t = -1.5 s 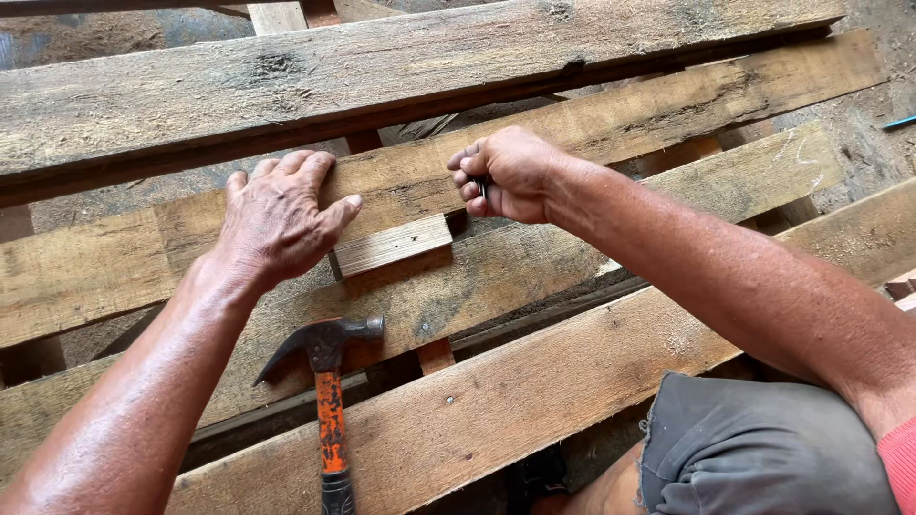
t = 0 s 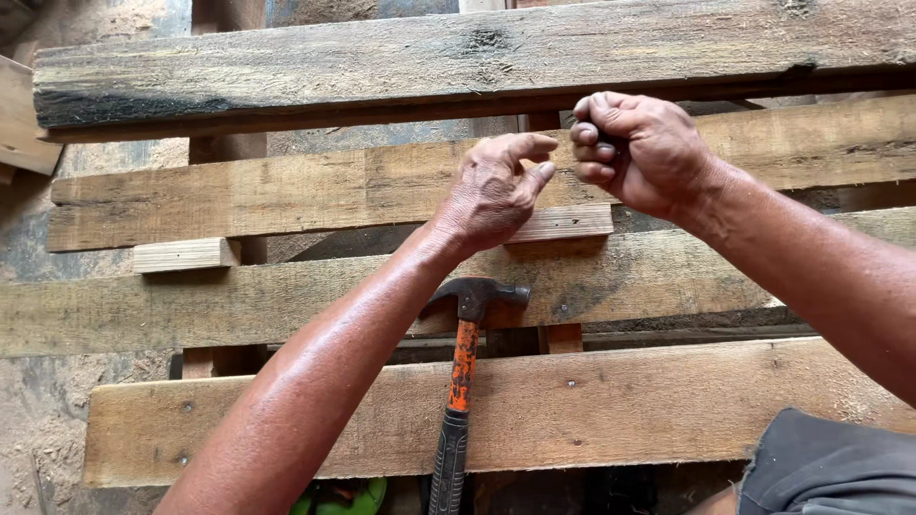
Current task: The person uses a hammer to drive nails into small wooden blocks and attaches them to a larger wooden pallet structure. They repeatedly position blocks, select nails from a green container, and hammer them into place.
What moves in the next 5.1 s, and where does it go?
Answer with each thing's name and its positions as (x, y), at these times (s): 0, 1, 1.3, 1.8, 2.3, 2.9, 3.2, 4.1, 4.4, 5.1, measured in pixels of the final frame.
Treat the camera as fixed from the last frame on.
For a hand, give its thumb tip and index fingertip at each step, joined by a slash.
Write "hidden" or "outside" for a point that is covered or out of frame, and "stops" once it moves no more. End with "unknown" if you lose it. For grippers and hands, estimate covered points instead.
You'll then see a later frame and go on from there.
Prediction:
claw hammer with orange and black handle: (459, 389) (459, 389) (459, 389) (459, 389) (459, 389) (460, 384) (474, 413) (545, 216) (598, 198) (551, 211)
bunch of steel nails: (607, 137) (607, 154) (601, 157) (608, 123) (615, 137) (590, 138) (590, 144) hidden hidden hidden
steel nail: hidden (589, 172) (547, 143) (577, 111) (583, 120) (559, 126) (554, 134) hidden hidden hidden
left hand: (554, 165)/(559, 147) (574, 186)/(568, 198) (535, 167)/(533, 176) (517, 158)/(502, 140) (527, 177)/(506, 130) (475, 413)/(443, 413) (490, 441)/(485, 463) (545, 263)/(526, 266) (599, 262)/(554, 235) (549, 258)/(521, 274)
right hand: (586, 105)/(580, 116) (606, 117)/(589, 135) (578, 144)/(561, 143) (572, 111)/(576, 122) (574, 123)/(581, 131) (553, 132)/(557, 131) (549, 135)/(550, 135) (555, 141)/(549, 139) (569, 143)/(563, 138) (622, 101)/(609, 112)

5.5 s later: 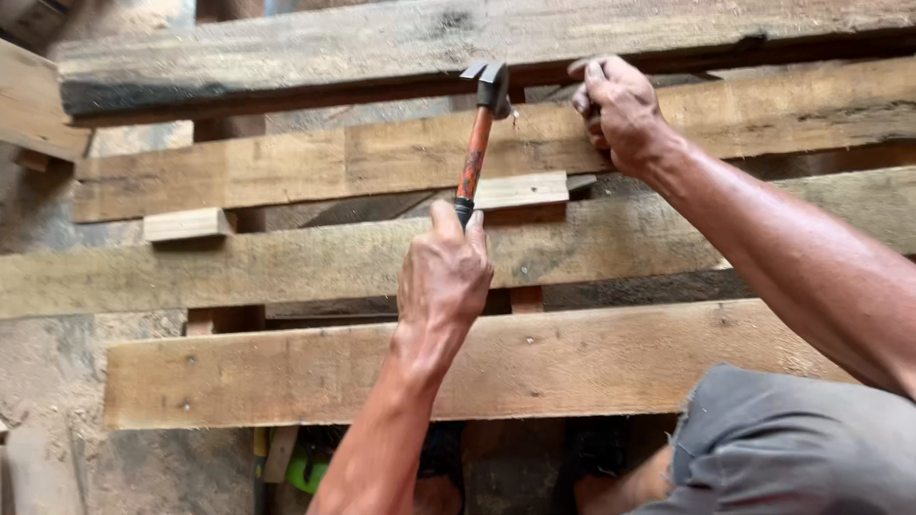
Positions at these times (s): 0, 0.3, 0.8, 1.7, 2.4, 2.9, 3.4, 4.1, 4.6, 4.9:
claw hammer with orange and black handle: (469, 179) (467, 127) (482, 158) (453, 198) (474, 215) (473, 195) (462, 170) (464, 201) (477, 204) (476, 212)
bunch of steel nails: hidden (590, 99) (600, 83) (565, 103) (553, 133) (556, 127) hidden hidden hidden hidden
steel nail: hidden hidden hidden (521, 110) (517, 152) (517, 146) (515, 155) stops
left hand: (477, 211)/(460, 226) (489, 185)/(462, 182) (495, 208)/(472, 207) (455, 236)/(452, 249) (481, 261)/(464, 280) (490, 249)/(470, 259) (494, 235)/(457, 227) (477, 249)/(449, 271) (496, 253)/(467, 256) (492, 258)/(468, 269)
right hand: (587, 57)/(570, 67) (585, 59)/(583, 75) (576, 60)/(576, 63) (520, 120)/(522, 111) (515, 151)/(514, 142) (518, 156)/(512, 141) (570, 95)/(572, 97) (569, 71)/(552, 95) (572, 74)/(547, 87) (576, 76)/(557, 69)

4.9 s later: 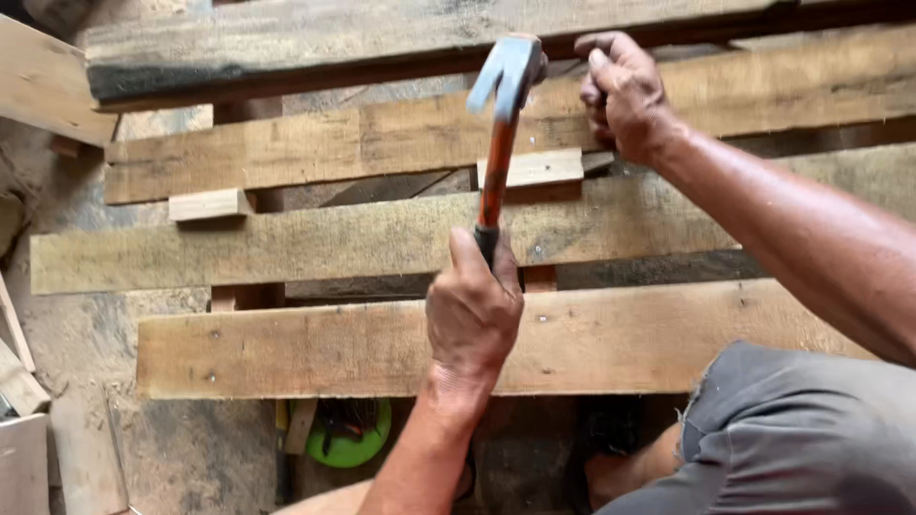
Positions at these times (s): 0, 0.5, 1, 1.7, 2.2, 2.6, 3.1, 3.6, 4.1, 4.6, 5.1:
claw hammer with orange and black handle: (492, 193) (431, 183) (436, 214) stops
small pale wooden block: (532, 170) (532, 170) (531, 167) (416, 98) (549, 49) (552, 77) (556, 104) (555, 114) (544, 128) (554, 127) (559, 161)
small pale wooden block: (210, 205) (210, 205) (198, 207) (139, 151) (329, 56) outside (412, 15) (413, 18) (408, 33) (417, 25) (355, 149)
left hand: (507, 238)/(483, 250) (443, 224)/(419, 234) (273, 189)/(160, 213) (149, 132)/(121, 124) (397, 51)/(315, 35) (483, 2)/outside (460, 56)/(417, 4) (448, 62)/(414, 1) (449, 67)/(408, 7) (404, 38)/(409, 2) (346, 159)/(337, 132)
right hand: (596, 56)/(577, 49) (581, 73)/(615, 106) (550, 157)/(594, 163) (430, 77)/(444, 104) (590, 30)/(610, 54) (581, 67)/(595, 82) (582, 100)/(598, 105) (570, 111)/(585, 113) (563, 121)/(580, 136) (581, 129)/(589, 127) (593, 163)/(592, 157)

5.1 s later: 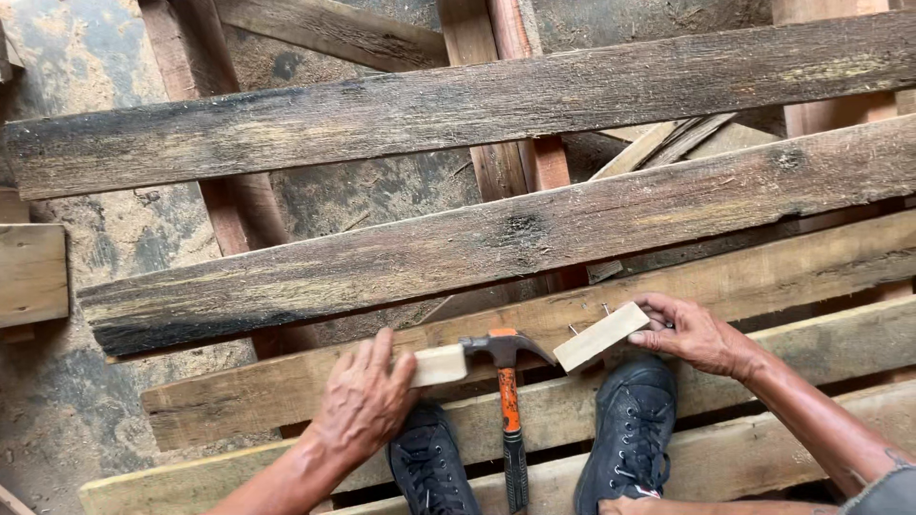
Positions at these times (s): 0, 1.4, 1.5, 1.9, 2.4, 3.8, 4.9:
small pale wooden block: (421, 368) (402, 377) stops
weathered plank with one grey and one orange face: (522, 236) (524, 228) (520, 210) (508, 149) (508, 152) (489, 233) (482, 220)
reddish-brown plank: hidden hidden hidden (145, 194) (459, 128) stops
left hand: (418, 384)/(401, 358) (377, 315)/(371, 215) (371, 292)/(356, 202) (357, 247)/(339, 144) (367, 251)/(345, 150) (343, 311)/(330, 230) (389, 389)/(379, 332)
right hand: (633, 339)/(622, 315) (743, 183)/(737, 220) (738, 164)/(729, 203) (725, 93)/(729, 137) (674, 182)/(742, 44) (649, 244)/(645, 172) (648, 339)/(621, 301)

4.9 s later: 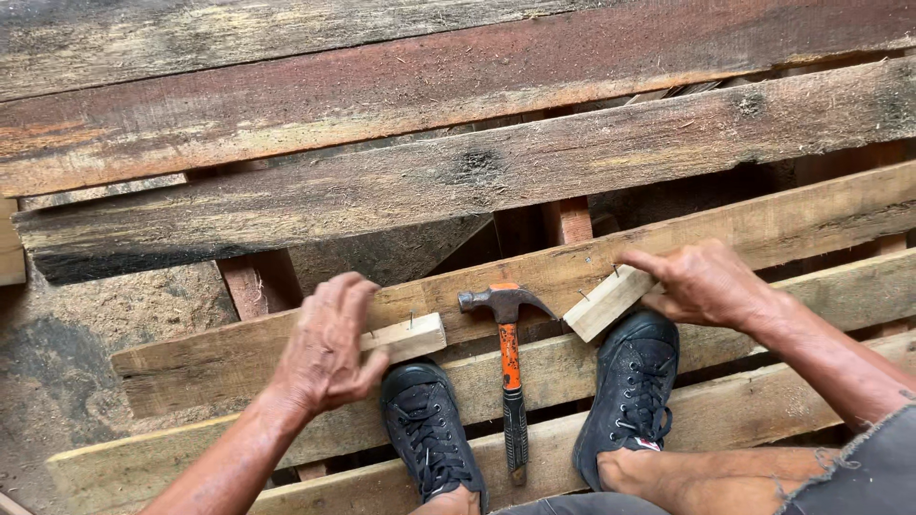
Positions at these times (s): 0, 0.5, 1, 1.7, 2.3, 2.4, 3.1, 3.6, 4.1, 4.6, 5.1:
small pale wooden block: (610, 300) (592, 232) (577, 227) (573, 228) (572, 228) (572, 228) (573, 229) (578, 229) stops
small pale wooden block: (398, 340) (397, 341) (365, 290) (260, 306) (237, 288) (248, 299) (250, 305) (251, 307) (248, 301) (244, 294) (244, 294)
weathered plank with one grey and one orange face: (479, 172) (479, 172) (479, 172) (479, 172) (479, 172) (479, 172) (479, 172) (479, 172) (479, 172) (523, 158) (542, 88)
left hand: (382, 346)/(371, 287) (406, 362)/(405, 327) (359, 293)/(370, 278) (234, 298)/(266, 293) (239, 290)/(250, 268) (248, 293)/(264, 280) (247, 301)/(267, 287) (246, 297)/(266, 287) (325, 234)/(308, 235) (422, 206)/(431, 166) (430, 164)/(400, 65)
right hand: (649, 295)/(622, 257) (618, 232)/(612, 220) (597, 215)/(614, 212) (600, 216)/(619, 231) (601, 214)/(619, 231) (603, 215)/(620, 231) (599, 214)/(618, 233) (604, 219)/(617, 225) (638, 180)/(652, 208) (693, 134)/(717, 174) (678, 86)/(685, 128)

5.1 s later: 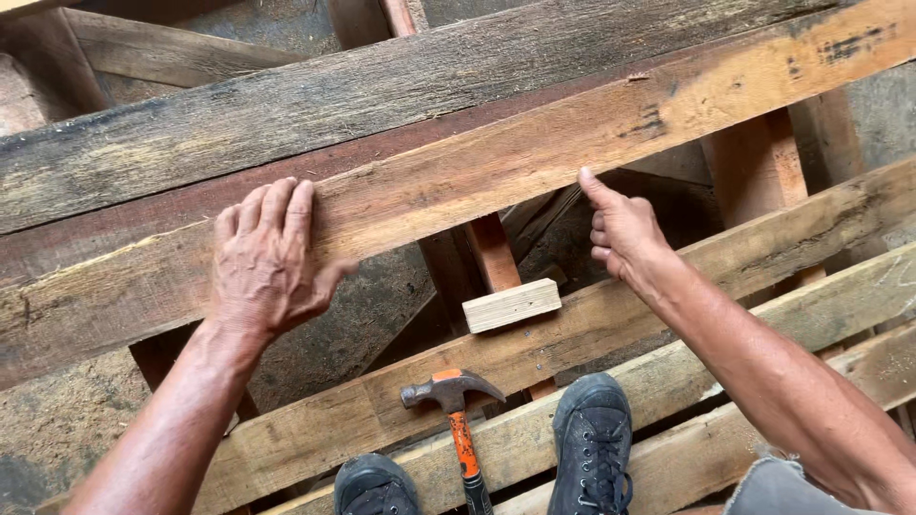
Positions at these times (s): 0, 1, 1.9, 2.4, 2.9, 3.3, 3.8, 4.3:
weathered plank with one grey and one orange face: (458, 176) (464, 263) (468, 247) (464, 253) (471, 252) (476, 259) (460, 263) (453, 271)
left hand: (352, 269)/(306, 184) (346, 321)/(352, 264) (347, 338)/(323, 251) (312, 364)/(262, 280) (383, 336)/(391, 237) (372, 350)/(380, 253) (382, 358)/(373, 264) (402, 313)/(355, 251)
right hand: (580, 170)/(594, 205) (619, 235)/(633, 253) (647, 198)/(647, 221) (641, 210)/(655, 248) (582, 198)/(599, 166) (570, 213)/(581, 182) (569, 215)/(588, 181) (559, 217)/(599, 174)

